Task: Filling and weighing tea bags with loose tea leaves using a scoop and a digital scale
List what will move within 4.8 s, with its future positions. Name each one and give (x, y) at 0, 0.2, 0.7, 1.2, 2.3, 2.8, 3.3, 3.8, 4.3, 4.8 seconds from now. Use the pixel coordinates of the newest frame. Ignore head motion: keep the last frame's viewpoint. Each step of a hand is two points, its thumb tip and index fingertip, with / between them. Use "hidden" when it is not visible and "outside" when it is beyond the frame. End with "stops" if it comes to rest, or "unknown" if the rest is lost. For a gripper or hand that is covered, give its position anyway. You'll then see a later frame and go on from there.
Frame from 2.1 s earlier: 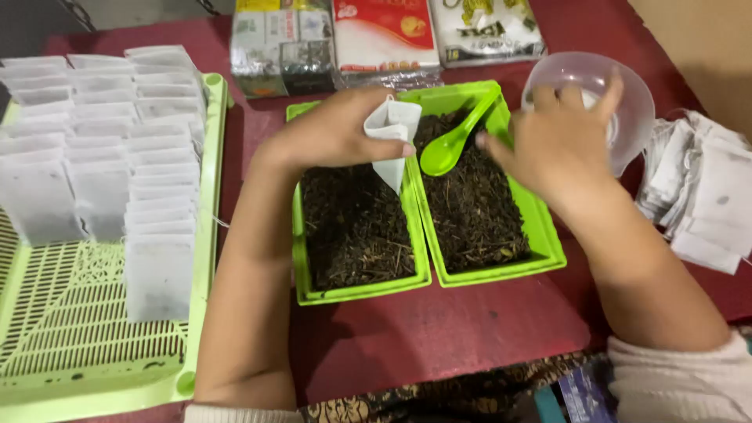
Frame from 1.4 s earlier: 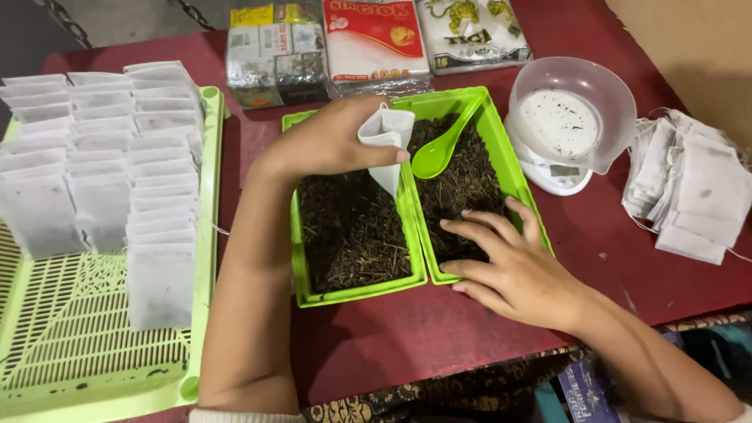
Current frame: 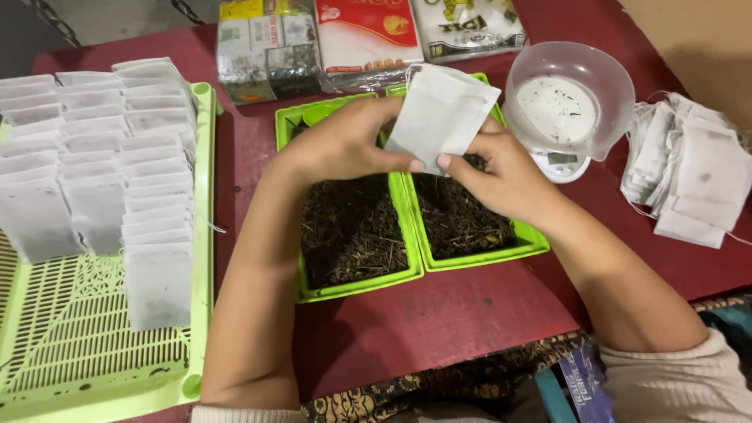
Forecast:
white drawstring tea bag: (441, 118) (445, 130) (448, 147) (448, 146) (446, 125) (562, 69) (568, 70) (556, 79) stops
left hand: (421, 167)/(426, 128) (413, 159)/(411, 139) (415, 162)/(413, 144) (419, 175)/(433, 147) (409, 155)/(421, 129) (405, 147)/(409, 132) (391, 134)/(389, 123) stops
right hand: (444, 163)/(433, 152) (435, 171)/(429, 132) (436, 177)/(444, 118) (437, 168)/(426, 144) (444, 161)/(432, 152) (586, 77)/(586, 91) (583, 73)/(596, 81) (584, 83)/(591, 78) (627, 56)/(624, 51) (603, 70)/(604, 72)

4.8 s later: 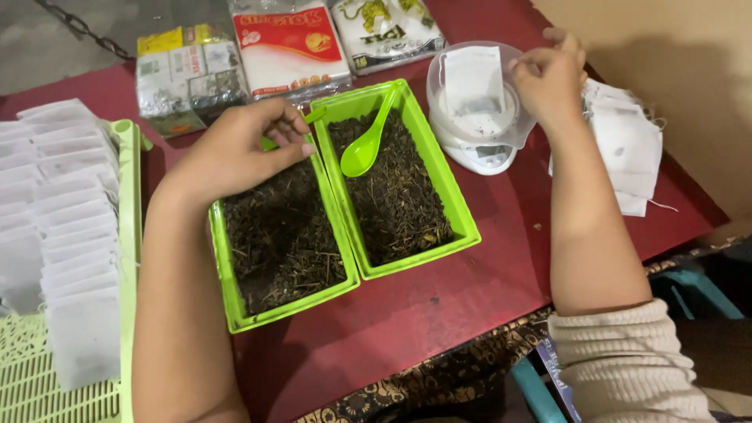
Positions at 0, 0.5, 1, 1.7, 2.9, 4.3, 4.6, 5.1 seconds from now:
white drawstring tea bag: (472, 80) (475, 80) (477, 77) (350, 139) (67, 362) (83, 357) (75, 355) (77, 336)
left hand: (306, 150)/(303, 140) (307, 149)/(304, 137) (311, 151)/(308, 140) (328, 231)/(303, 103) (1, 364)/(7, 352) (67, 372)/(36, 332) (46, 359)/(14, 301) (43, 348)/outside
right hand: (514, 63)/(516, 65) (503, 77)/(509, 73) (499, 84)/(506, 81) (372, 93)/(370, 89) (107, 359)/(130, 341) outside/(127, 419) outside/(102, 404) (71, 421)/(111, 379)

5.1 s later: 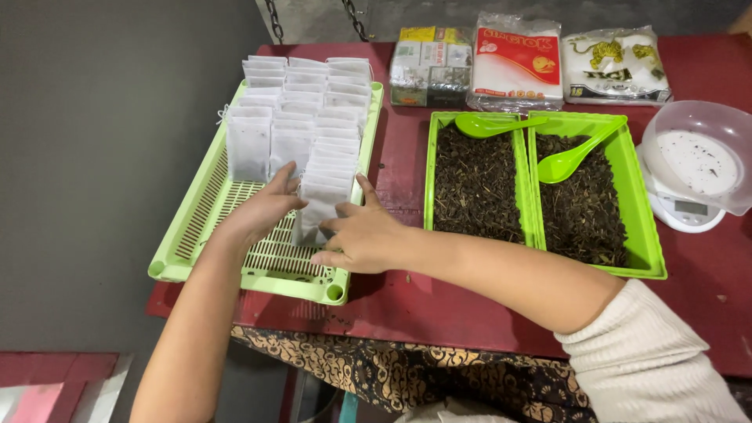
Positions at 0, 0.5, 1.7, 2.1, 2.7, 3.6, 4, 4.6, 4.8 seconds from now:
white drawstring tea bag: hidden hidden outside outside (690, 154) (556, 148) (554, 145) (558, 142) (563, 137)
left hand: (301, 212)/(287, 162) (313, 160)/(309, 127) (586, 167)/(577, 123) (745, 218)/(725, 160) (646, 178)/(629, 120) (551, 143)/(549, 139) (552, 138)/(551, 143) (557, 130)/(562, 125) (562, 121)/(571, 120)
right hand: (313, 264)/(326, 253) (353, 267)/(358, 252) outside outside (727, 138)/(710, 135) (585, 144)/(584, 138) (579, 144)/(580, 141) (578, 139)/(583, 132) (583, 133)/(588, 129)

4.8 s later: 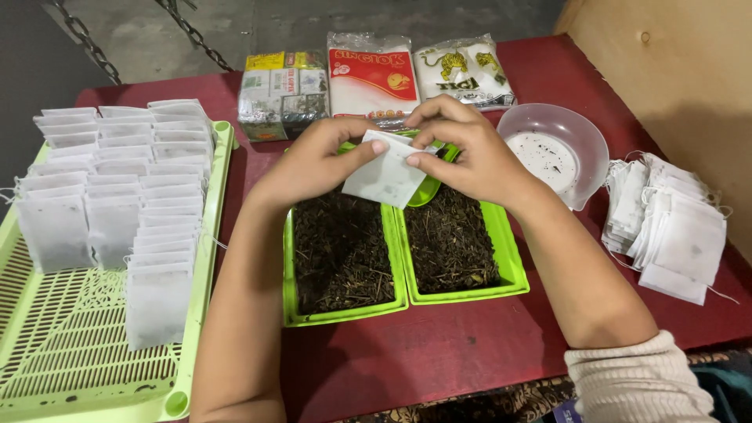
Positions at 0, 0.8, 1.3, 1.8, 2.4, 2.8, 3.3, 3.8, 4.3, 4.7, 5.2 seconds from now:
white drawstring tea bag: (387, 170) (396, 183) (391, 182) (386, 177) (394, 183) (388, 187) (398, 159) (397, 145) (398, 131) (406, 127) (402, 134)
left hand: (385, 151)/(396, 148) (393, 166)/(393, 158) (391, 171)/(390, 166) (388, 172)/(377, 163) (387, 174)/(385, 170) (386, 172)/(386, 165) (387, 184)/(397, 91) (390, 185)/(403, 108) (383, 168)/(390, 116) (378, 166)/(386, 123) (421, 197)/(395, 92)
right hand: (411, 159)/(415, 154) (405, 157)/(414, 156) (405, 174)/(408, 165) (408, 172)/(412, 168) (412, 171)/(412, 169) (408, 180)/(416, 169) (415, 159)/(422, 157) (418, 149)/(423, 148) (428, 139)/(428, 138) (435, 128)/(437, 131) (401, 149)/(418, 162)

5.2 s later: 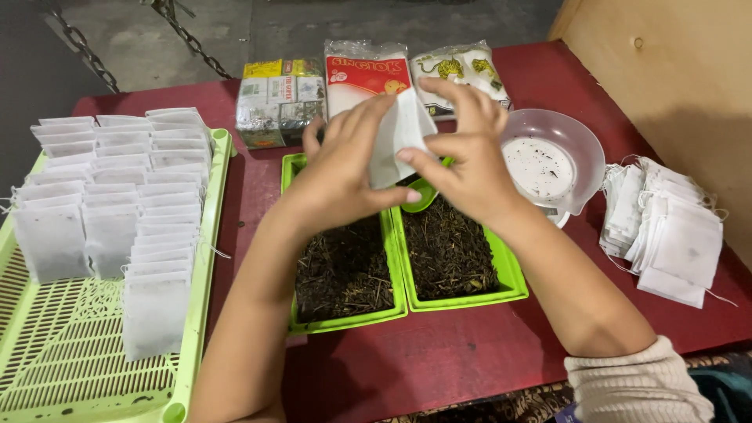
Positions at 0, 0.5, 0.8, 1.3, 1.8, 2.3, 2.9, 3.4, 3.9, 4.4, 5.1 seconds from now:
white drawstring tea bag: (399, 141) (386, 167) (393, 166) (366, 160) (357, 159) (343, 147) (353, 160) (372, 175) (377, 181) (378, 185) (385, 204)
green plastic spoon: (428, 186) (428, 186) (428, 186) (428, 186) (433, 184) (421, 179) (450, 195) (440, 200) (454, 189) (459, 176) (454, 173)
left hand: (419, 203)/(393, 100) (386, 202)/(391, 157) (392, 204)/(403, 136) (388, 181)/(382, 144) (381, 184)/(382, 141) (371, 161)/(368, 124) (380, 186)/(380, 144) (393, 201)/(391, 155) (398, 208)/(397, 163) (393, 212)/(397, 164) (404, 233)/(409, 186)
right hand: (399, 156)/(416, 169) (404, 155)/(388, 172) (404, 178)/(404, 174) (431, 139)/(415, 130) (456, 166)/(463, 162) (427, 159)/(425, 155) (468, 182)/(464, 183) (453, 177)/(459, 177) (482, 151)/(487, 161) (498, 139)/(496, 153) (511, 148)/(500, 162)

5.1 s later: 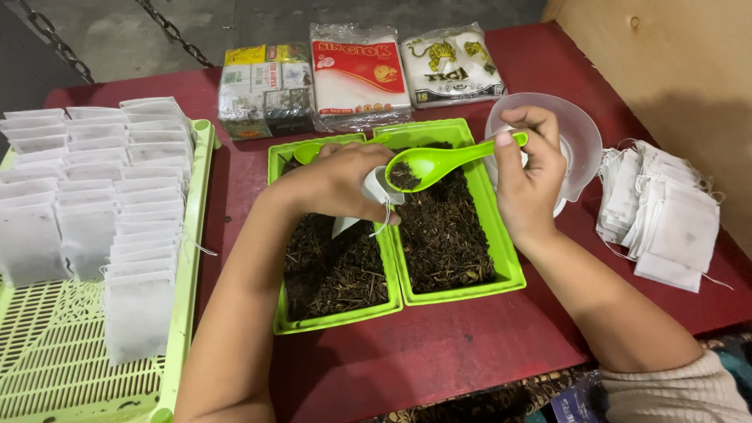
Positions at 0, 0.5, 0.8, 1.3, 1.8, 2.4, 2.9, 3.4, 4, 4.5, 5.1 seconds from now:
white drawstring tea bag: (374, 195) (373, 197) (365, 189) (359, 182) (359, 181) (360, 182) (365, 187) (371, 197) (369, 194) (317, 155) (318, 150)
green plastic spoon: (444, 161) (427, 182) (413, 188) (455, 144) (437, 206) (440, 209) (447, 184) (444, 168) (417, 193) (458, 154) (430, 206)
left hand: (394, 225)/(399, 176) (401, 229)/(406, 174) (381, 218)/(395, 178) (373, 207)/(383, 165) (376, 207)/(384, 165) (377, 208)/(386, 168) (380, 214)/(388, 173) (389, 227)/(398, 182) (384, 228)/(399, 186) (329, 161)/(355, 130) (341, 161)/(353, 137)
right hand: (503, 134)/(492, 148) (464, 198)/(460, 184) (436, 227)/(436, 200) (501, 134)/(504, 134) (446, 182)/(454, 182) (450, 170)/(457, 178) (476, 139)/(481, 149) (494, 137)/(492, 155) (437, 230)/(441, 201) (526, 141)/(509, 140) (437, 175)/(455, 184)

